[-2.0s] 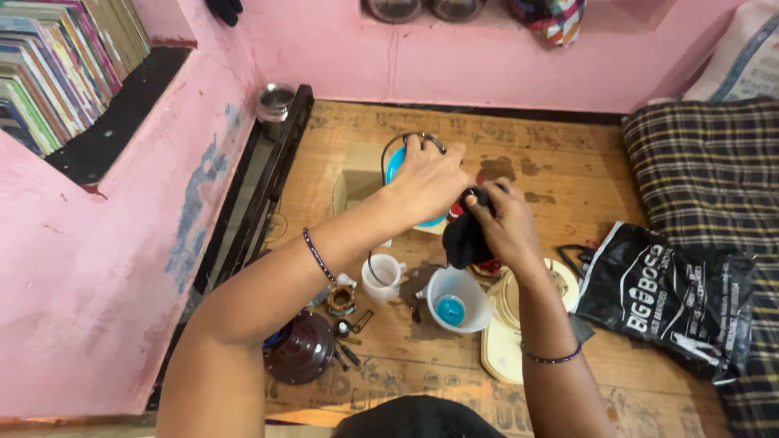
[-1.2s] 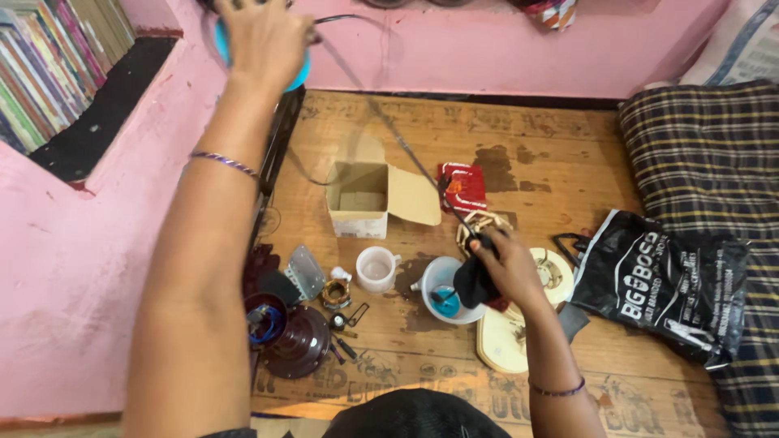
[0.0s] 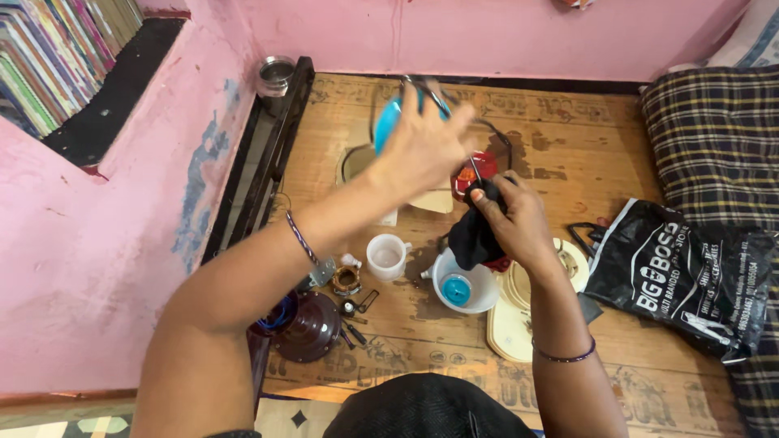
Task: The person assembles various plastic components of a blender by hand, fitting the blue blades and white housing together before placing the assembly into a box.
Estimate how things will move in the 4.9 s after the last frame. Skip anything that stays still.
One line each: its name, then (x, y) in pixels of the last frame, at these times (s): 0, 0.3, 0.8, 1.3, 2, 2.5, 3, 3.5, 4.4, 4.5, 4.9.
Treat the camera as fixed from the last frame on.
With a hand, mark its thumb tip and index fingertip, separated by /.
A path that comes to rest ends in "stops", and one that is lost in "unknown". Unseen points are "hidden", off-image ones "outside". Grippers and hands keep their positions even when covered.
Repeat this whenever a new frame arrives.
blue plastic appliance head with black power cord: (399, 127) (352, 82) (361, 110) (372, 141) (394, 234) (403, 240) (419, 252) (432, 238) (459, 258) (458, 256) (428, 231)
black and red cloth: (477, 236) (476, 255) (481, 284) (479, 297) (429, 328) (416, 323) stops
left hand: (455, 143)/(455, 138) (395, 78)/(409, 75) unknown
right hand: (473, 196)/(487, 195) (470, 221)/(479, 215) (467, 268)/(468, 258) (475, 275)/(475, 269) (426, 311)/(433, 304) (470, 246)/(473, 242) (459, 233)/(460, 210) (447, 250)/(439, 238) (480, 229)/(451, 216) (483, 229)/(453, 217) (482, 225)/(441, 235)

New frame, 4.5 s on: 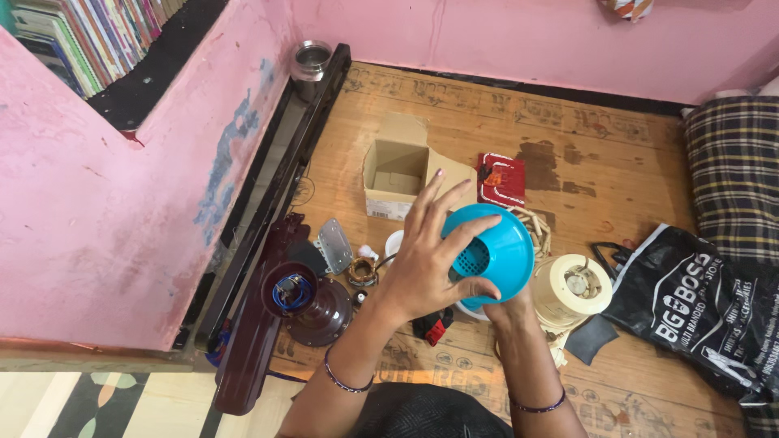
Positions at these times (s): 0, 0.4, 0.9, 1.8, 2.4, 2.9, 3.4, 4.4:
blue plastic appliance head with black power cord: (486, 254) (458, 226) (417, 183) (549, 131) (484, 202) (549, 161) (471, 234) (487, 226)
left hand: (499, 299)/(494, 214) (468, 245)/(448, 197) (390, 187)/(398, 179) (491, 253)/(470, 199) (470, 207)/(479, 199) (480, 219)/(494, 213) (477, 180)/(477, 168) (487, 222)/(487, 221)
right hand: (512, 231)/(482, 215) (513, 225)/(469, 231) (440, 262)/(439, 248) (576, 166)/(588, 156) (505, 222)/(517, 195) (580, 205)/(599, 187) (508, 248)/(510, 219) (529, 250)/(533, 220)

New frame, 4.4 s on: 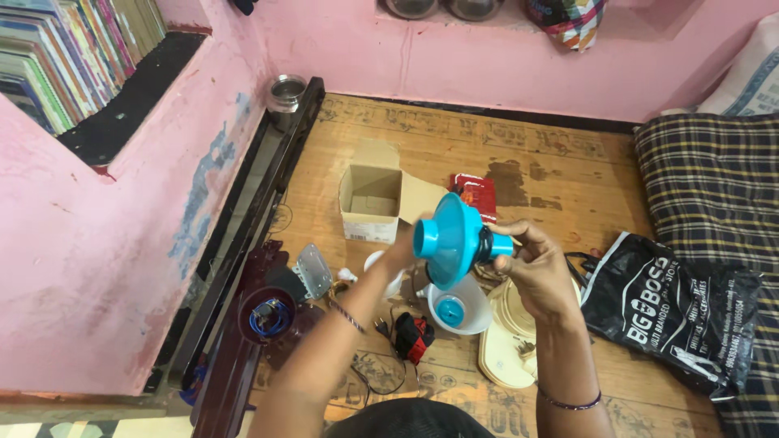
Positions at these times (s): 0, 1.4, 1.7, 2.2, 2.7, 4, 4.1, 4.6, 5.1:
blue plastic appliance head with black power cord: (456, 241) (425, 278) (448, 238) (461, 219) (435, 295) (442, 294) (447, 297) (489, 199) (433, 286)
left hand: (459, 238)/(460, 238) (453, 240)/(457, 238) (456, 249)/(461, 252) (446, 265)/(442, 262) (446, 256)/(452, 250) (453, 268)/(451, 253) (460, 260)/(461, 255) (463, 246)/(464, 241) (449, 255)/(437, 238)
right hand: (496, 261)/(498, 233) (461, 296)/(470, 261) (478, 267)/(499, 246) (476, 251)/(498, 234) (477, 300)/(481, 273) (480, 296)/(484, 270) (491, 295)/(495, 270) (506, 232)/(530, 227) (467, 298)/(470, 276)

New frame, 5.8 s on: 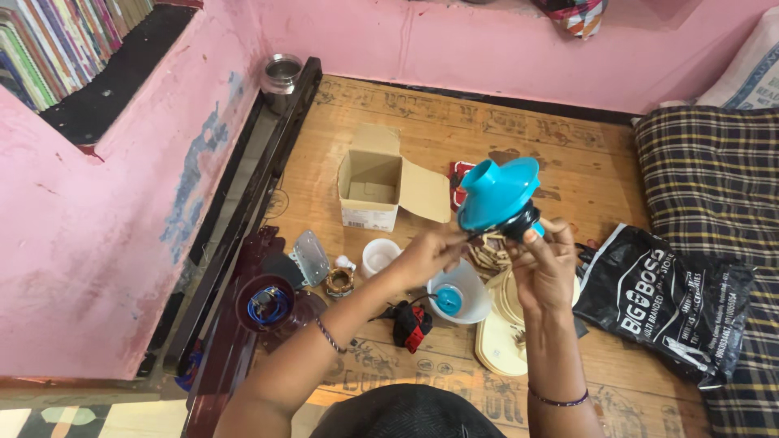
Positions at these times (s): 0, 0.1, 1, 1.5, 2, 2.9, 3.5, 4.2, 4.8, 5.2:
blue plastic appliance head with black power cord: (500, 197) (501, 193) (450, 288) (483, 202) (441, 279) (464, 199) (445, 291) (482, 197) (442, 261) (442, 292)
left hand: (463, 252)/(465, 256) (465, 265)/(471, 253) (456, 248)/(460, 246) (463, 269)/(462, 257) (443, 259)/(434, 240) (443, 244)/(439, 237) (444, 262)/(443, 251) (445, 254)/(450, 256) (431, 239)/(421, 228) (440, 245)/(445, 244)
right hand: (529, 232)/(545, 224) (528, 232)/(550, 229) (498, 300)/(504, 275) (504, 237)/(525, 229) (478, 288)/(482, 265) (476, 231)/(496, 228) (484, 302)/(485, 277) (509, 232)/(526, 225) (472, 277)/(477, 258) (489, 300)/(494, 273)

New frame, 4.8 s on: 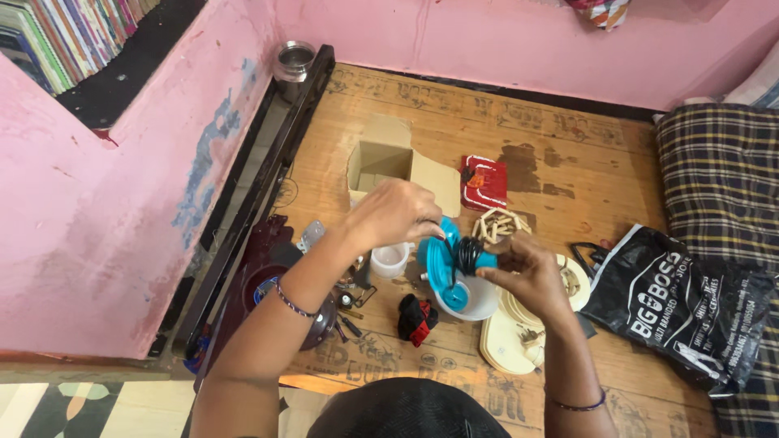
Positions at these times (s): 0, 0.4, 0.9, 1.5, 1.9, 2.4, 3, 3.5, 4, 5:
blue plastic appliance head with black power cord: (450, 258) (450, 290) (482, 201) (424, 280) (450, 252) (435, 215) (431, 223) (398, 236) (356, 252) (386, 259)
left hand: (440, 236)/(430, 225) (449, 242)/(453, 241) (439, 256)/(450, 238) (422, 240)/(424, 240) (436, 236)/(448, 223) (427, 249)/(430, 247) (422, 255)/(427, 248) (410, 246)/(410, 243) (371, 263)/(367, 261) (378, 268)/(375, 255)
right hand: (481, 275)/(486, 256) (497, 300)/(503, 272) (508, 234)/(523, 231) (462, 290)/(465, 267) (489, 270)/(494, 251) (462, 245)/(470, 237) (441, 258)/(461, 248) (442, 289)/(440, 281) (474, 285)/(473, 281) (394, 257)/(398, 250)

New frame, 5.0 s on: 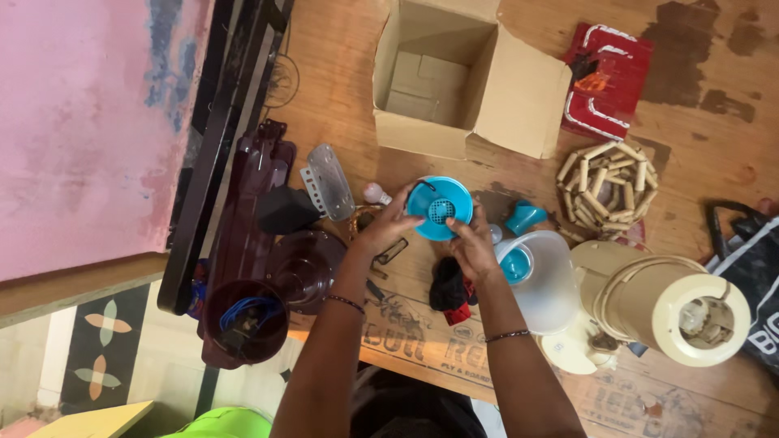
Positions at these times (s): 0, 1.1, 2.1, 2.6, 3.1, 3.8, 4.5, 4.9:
blue plastic appliance head with black power cord: (439, 208) (430, 204) (428, 203) (430, 201) (438, 207) (456, 205) (469, 205) (447, 205)
left hand: (425, 222)/(424, 184) (408, 204)/(402, 181) (406, 202)/(401, 182) (401, 205)/(399, 190) (408, 222)/(407, 205) (431, 225)/(426, 194) (435, 223)/(426, 187) (411, 213)/(412, 193)
right hand: (451, 219)/(459, 197) (437, 213)/(456, 194) (439, 211)/(453, 192) (426, 216)/(454, 180) (424, 232)/(441, 186) (431, 224)/(467, 187) (451, 218)/(486, 190) (426, 226)/(460, 190)

